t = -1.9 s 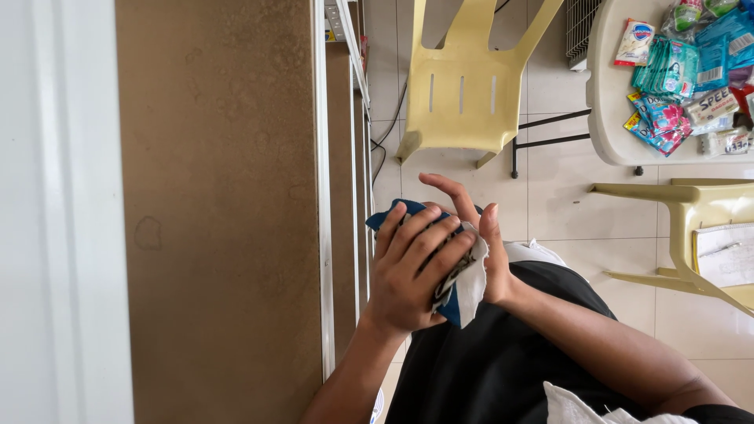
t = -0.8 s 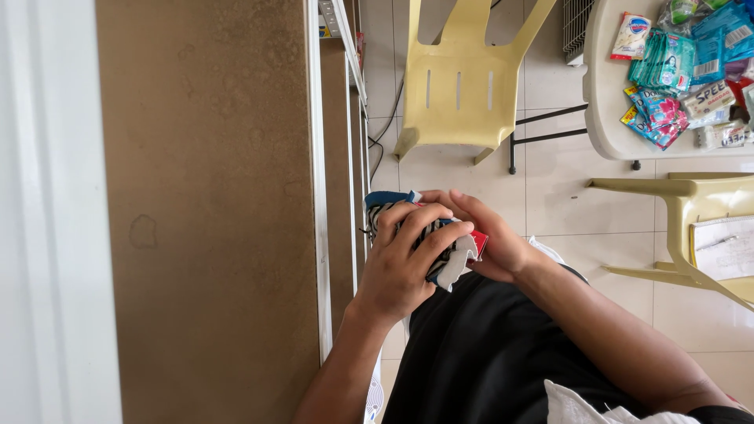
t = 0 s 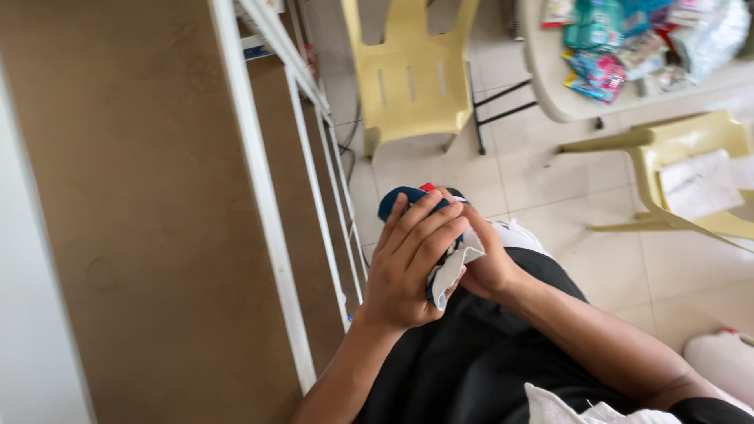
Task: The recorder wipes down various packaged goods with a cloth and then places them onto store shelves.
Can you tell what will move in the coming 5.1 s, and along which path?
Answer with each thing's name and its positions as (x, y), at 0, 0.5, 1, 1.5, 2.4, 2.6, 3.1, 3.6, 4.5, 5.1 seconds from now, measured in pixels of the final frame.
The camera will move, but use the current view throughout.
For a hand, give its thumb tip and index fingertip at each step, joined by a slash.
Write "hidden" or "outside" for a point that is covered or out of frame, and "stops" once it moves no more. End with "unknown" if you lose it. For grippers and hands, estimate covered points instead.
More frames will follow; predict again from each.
blue, white and striped cloth: (432, 241) (685, 322) outside outside outside outside outside outside (624, 250) (703, 149)
red Star Wax box: (431, 193) (635, 242) outside outside outside outside outside outside (667, 207) hidden
left hand: (463, 267)/(470, 218) (734, 389)/(748, 336) outside outside outside outside outside outside (637, 223)/(617, 186) (720, 145)/(728, 101)
right hand: (458, 200)/(427, 208) (657, 278)/(610, 273) outside outside outside outside outside outside outside/(595, 179) (644, 163)/(612, 120)

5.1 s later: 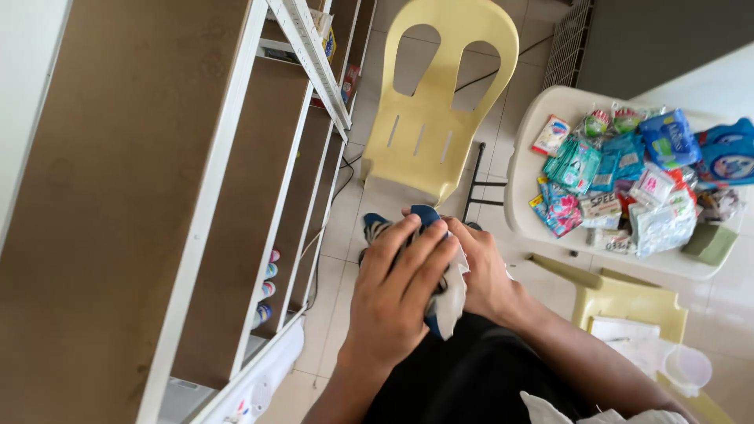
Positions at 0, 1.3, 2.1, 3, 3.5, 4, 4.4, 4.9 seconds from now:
blue, white and striped cloth: (431, 269) (449, 239) (484, 251) (480, 248) (486, 277) (381, 242) (393, 255) (434, 224)
red Star Wax box: hidden (476, 230) (476, 201) (497, 223) (486, 215) (482, 189) (462, 217) (464, 223)
left hand: (450, 272)/(454, 239) (478, 256)/(483, 217) (514, 293)/(513, 234) (508, 288)/(509, 230) (506, 318)/(506, 261) (367, 251)/(355, 233) (401, 252)/(376, 234) (465, 214)/(443, 215)
right hand: (428, 266)/(416, 220) (464, 256)/(458, 211) (493, 189)/(467, 195) (490, 189)/(468, 188) (493, 184)/(477, 171) (504, 175)/(482, 134) (500, 180)/(439, 167) (479, 191)/(435, 180)

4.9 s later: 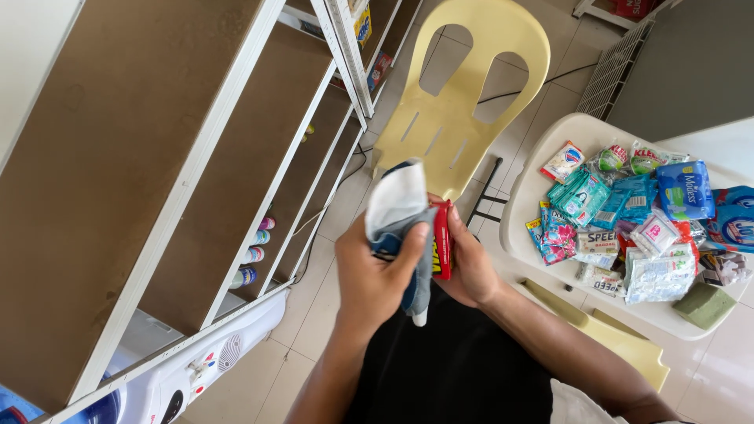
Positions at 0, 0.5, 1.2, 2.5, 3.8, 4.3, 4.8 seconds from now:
blue, white and striped cloth: (401, 233) (398, 239) (413, 206) (440, 242) (370, 245) (357, 224) (400, 221)
red Star Wax box: (439, 239) (439, 243) (439, 245) (456, 211) (419, 237) (405, 250) hidden
left hand: (432, 229)/(412, 227) (425, 238)/(405, 236) (431, 225)/(415, 226) (450, 291)/(447, 264) (400, 242)/(386, 233) (367, 236)/(358, 226) (402, 254)/(409, 233)
right hand: (460, 210)/(421, 192) (468, 211)/(427, 197) (470, 207)/(424, 211) (475, 195)/(425, 190) (437, 228)/(435, 206) (403, 263)/(405, 238) (412, 249)/(423, 249)

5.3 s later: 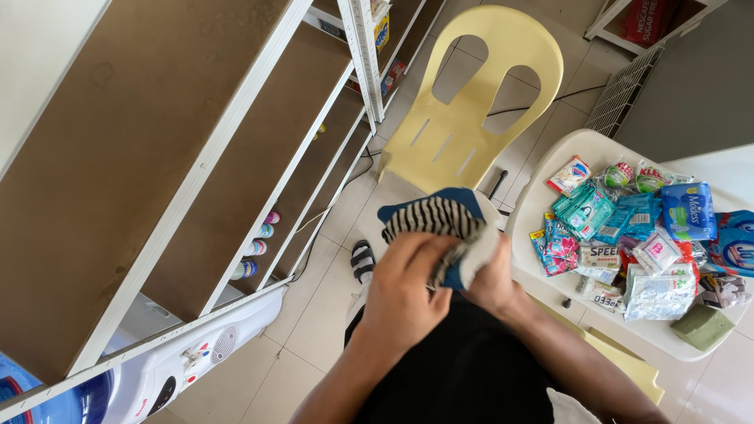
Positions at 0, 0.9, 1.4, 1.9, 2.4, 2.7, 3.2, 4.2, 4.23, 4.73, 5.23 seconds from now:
blue, white and striped cloth: (442, 230) (434, 210) (460, 238) (448, 230) (443, 222) (423, 196) (417, 205) (430, 241) (423, 245) (378, 226) (209, 287)
red Star Wax box: hidden (451, 262) (458, 258) (464, 253) (470, 249) (455, 248) (447, 224) (462, 228) (461, 238) (314, 222) (23, 190)
left hand: (449, 260)/(456, 245) (435, 244)/(441, 220) (464, 263)/(473, 250) (454, 248)/(460, 240) (462, 254)/(454, 241) (439, 226)/(437, 209) (431, 237)/(425, 221) (437, 264)/(431, 256) (429, 262)/(421, 255) (374, 274)/(371, 236) (209, 278)/(208, 268)
right hand: (425, 238)/(437, 237) (452, 221)/(429, 193) (461, 223)/(436, 206) (463, 226)/(435, 219) (473, 225)/(458, 239) (466, 208)/(437, 224) (469, 190)/(433, 198) (462, 240)/(455, 184) (454, 251)/(460, 189) (387, 264)/(398, 211) (89, 261)/outside

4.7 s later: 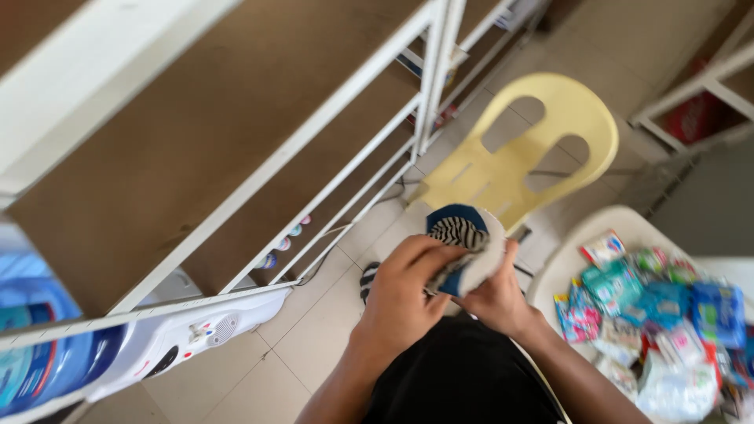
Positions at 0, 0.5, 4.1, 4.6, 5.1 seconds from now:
blue, white and striped cloth: (464, 245) (267, 259) hidden hidden (325, 259)
red Star Wax box: (411, 225) (207, 126) hidden hidden hidden
white Speed detergent bar: (620, 334) (620, 334) (620, 334) (714, 332) (656, 287)
left hand: (446, 289)/(457, 252) (272, 251)/(269, 241) unknown
right hand: (444, 283)/(473, 236) (228, 204)/(170, 52) (619, 307)/(641, 310) (613, 314)/(633, 316) (564, 287)/(574, 277)

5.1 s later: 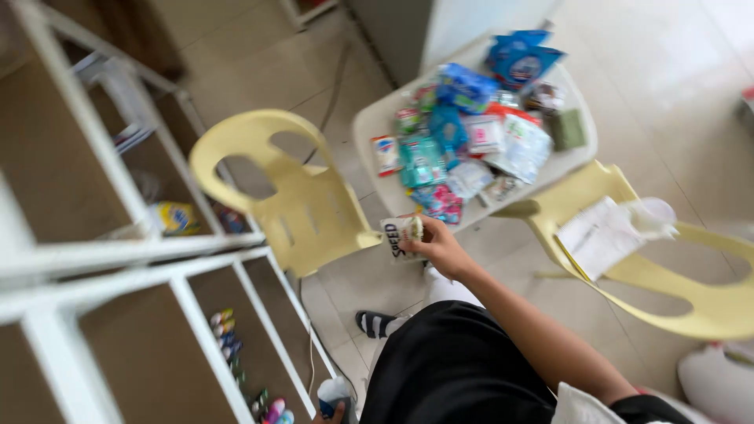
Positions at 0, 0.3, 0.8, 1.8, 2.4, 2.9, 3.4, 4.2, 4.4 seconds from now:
blue, white and striped cloth: (335, 397) outside outside outside outside outside outside outside outside
white Speed detergent bar: (401, 238) (322, 351) (295, 399) outside outside (278, 418) outside outside outside
left hand: (343, 408)/(338, 407) outside outside outside outside outside outside outside outside
right hand: (403, 247)/(398, 229) (333, 366)/(303, 314) (307, 423)/(292, 385) outside outside/(288, 423) (278, 415)/(258, 394) outside/(239, 419) outside/(233, 417) outside/(239, 416)

